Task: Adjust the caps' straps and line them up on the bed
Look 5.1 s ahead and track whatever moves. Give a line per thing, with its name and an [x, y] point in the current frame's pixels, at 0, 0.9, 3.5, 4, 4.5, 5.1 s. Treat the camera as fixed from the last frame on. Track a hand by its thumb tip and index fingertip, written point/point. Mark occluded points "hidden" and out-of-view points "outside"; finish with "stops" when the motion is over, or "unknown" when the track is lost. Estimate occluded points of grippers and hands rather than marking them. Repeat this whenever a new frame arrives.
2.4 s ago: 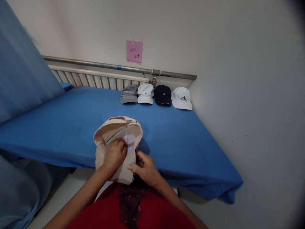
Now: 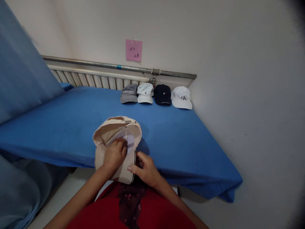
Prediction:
beige baseball cap: [117, 146] [117, 146] [113, 88] [113, 94] [111, 96] [111, 96]
left hand: [124, 145]/[126, 143] [124, 144]/[126, 144] [106, 90]/[107, 88] [106, 97]/[105, 95] [117, 107]/[116, 105] [136, 106]/[128, 100]

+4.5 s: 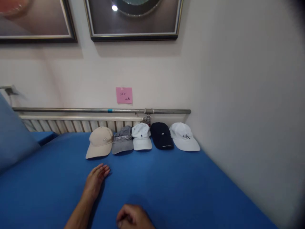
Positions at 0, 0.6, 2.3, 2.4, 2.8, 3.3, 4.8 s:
white CK baseball cap: [184, 137] [184, 137] hidden [183, 136] [186, 130] [152, 204] [143, 190]
left hand: [103, 168]/[103, 165] [130, 167]/[119, 154] unknown
right hand: [119, 224]/[117, 224] [166, 168]/[169, 156] unknown

